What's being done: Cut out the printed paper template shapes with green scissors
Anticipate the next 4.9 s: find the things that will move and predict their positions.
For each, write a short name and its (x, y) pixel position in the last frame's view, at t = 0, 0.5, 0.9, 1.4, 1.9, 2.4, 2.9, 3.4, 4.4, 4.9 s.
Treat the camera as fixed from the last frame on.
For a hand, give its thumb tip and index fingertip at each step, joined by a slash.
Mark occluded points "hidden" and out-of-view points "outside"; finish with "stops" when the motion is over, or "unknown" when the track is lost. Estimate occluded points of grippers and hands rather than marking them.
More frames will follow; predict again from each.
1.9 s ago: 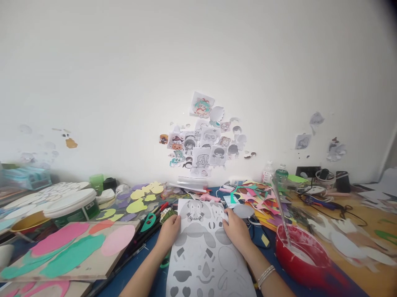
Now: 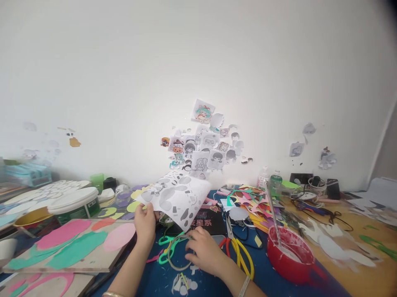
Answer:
printed paper template sheet: (177, 198) (178, 198) (177, 195) (174, 190) (187, 196) (175, 190) (179, 193) (188, 196) (181, 183) (169, 181)
green scissors: (171, 246) (171, 246) (171, 246) (168, 250) (172, 236) (165, 242) (167, 243) (172, 237) (177, 237) (179, 235)
thin roll of tape: (180, 254) (189, 252) (214, 230) stops
left hand: (152, 202)/(151, 203) (153, 200)/(153, 202) (152, 199)/(151, 199) (155, 200)/(152, 194) (168, 204)/(162, 199) (160, 209)/(153, 207) (166, 212)/(161, 214) (173, 208)/(165, 207) (178, 208)/(176, 210) (167, 206)/(165, 204)
right hand: (186, 256)/(186, 249) (196, 240)/(191, 237) (201, 235)/(195, 228) (181, 245)/(181, 239) (186, 235)/(182, 223) (180, 247)/(177, 226) (176, 255)/(166, 240) (178, 247)/(175, 223) (172, 242)/(176, 230) (175, 237)/(178, 235)

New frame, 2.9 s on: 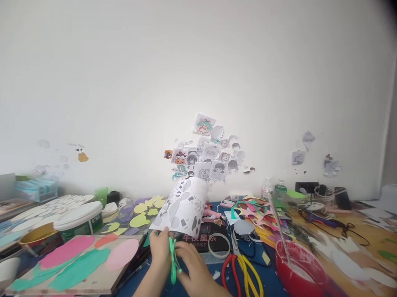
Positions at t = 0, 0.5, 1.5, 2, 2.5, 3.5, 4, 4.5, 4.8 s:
printed paper template sheet: (183, 206) (192, 208) (185, 196) (173, 193) (177, 194) (183, 207) (179, 203) (180, 207) (180, 209)
green scissors: (173, 257) (178, 252) (183, 252) (185, 249) (189, 247) (203, 236) (198, 243) (202, 240) (213, 231)
left hand: (170, 226)/(165, 229) (177, 222)/(169, 221) (182, 222)/(180, 224) (171, 220)/(169, 218) (178, 219)/(175, 220) (189, 225)/(188, 231) (189, 227)/(188, 233) unknown
right hand: (181, 273)/(170, 257) (182, 265)/(179, 238) (177, 260)/(180, 246) (180, 253)/(182, 252) (182, 250)/(185, 247) (192, 243)/(193, 232) (192, 251)/(194, 225) (194, 246)/(197, 224) (201, 236)/(204, 221)

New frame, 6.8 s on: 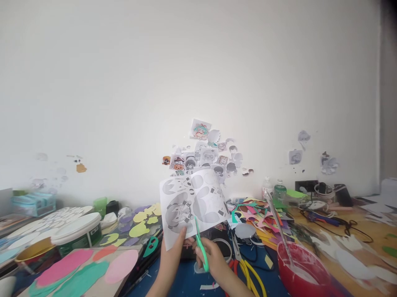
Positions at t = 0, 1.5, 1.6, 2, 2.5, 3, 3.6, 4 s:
printed paper template sheet: (192, 205) (195, 205) (196, 206) (198, 206) (201, 206) (195, 203) (203, 210) (212, 211)
green scissors: (200, 243) (201, 239) (202, 237) (204, 236) (205, 236) (202, 236) (210, 231) (212, 229)
right hand: (194, 247)/(193, 252) (196, 244)/(195, 249) (197, 244)/(195, 247) (197, 241)/(197, 250) (198, 239)/(198, 250) (203, 236)/(193, 248) (208, 229)/(202, 245) (209, 228)/(201, 230)

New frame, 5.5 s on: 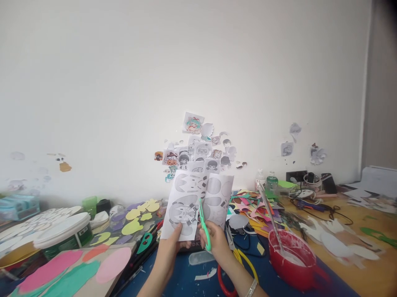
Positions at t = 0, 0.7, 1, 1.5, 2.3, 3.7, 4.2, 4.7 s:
printed paper template sheet: (198, 203) (200, 204) (200, 205) (208, 208) (200, 219) (199, 240) (210, 246) (197, 244)
green scissors: (204, 223) (206, 222) (206, 222) (207, 221) (210, 225) (211, 230) (209, 230) (213, 222)
cut-out paper piece with printed character head: hidden hidden hidden hidden hidden hidden (187, 244) (156, 231)
right hand: (198, 229)/(197, 229) (201, 228)/(199, 229) (202, 226)/(200, 229) (203, 225)/(200, 228) (209, 233)/(207, 235) (209, 237)/(215, 244) (207, 235)/(212, 242) (209, 223)/(207, 229)

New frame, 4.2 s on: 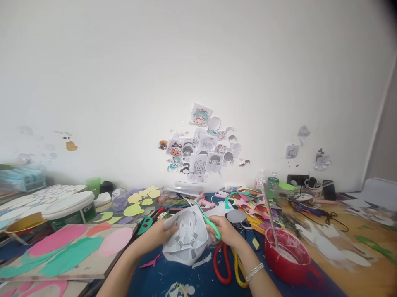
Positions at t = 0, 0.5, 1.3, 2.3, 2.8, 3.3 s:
printed paper template sheet: (208, 235) (195, 232) (199, 217) (178, 219) (178, 218) (149, 210)
green scissors: (208, 220) (212, 213) (216, 208) (222, 209) (220, 209) (198, 224)
cut-out paper piece with printed character head: (187, 230) (157, 216) (158, 227) hidden hidden hidden
left hand: (179, 225)/(183, 224) (165, 209)/(164, 231) (193, 221)/(197, 218) unknown
right hand: (206, 224)/(210, 232) (208, 214)/(206, 219) (212, 209)/(210, 211) (213, 211)/(217, 200) (211, 211)/(215, 204) (190, 226)/(192, 229)

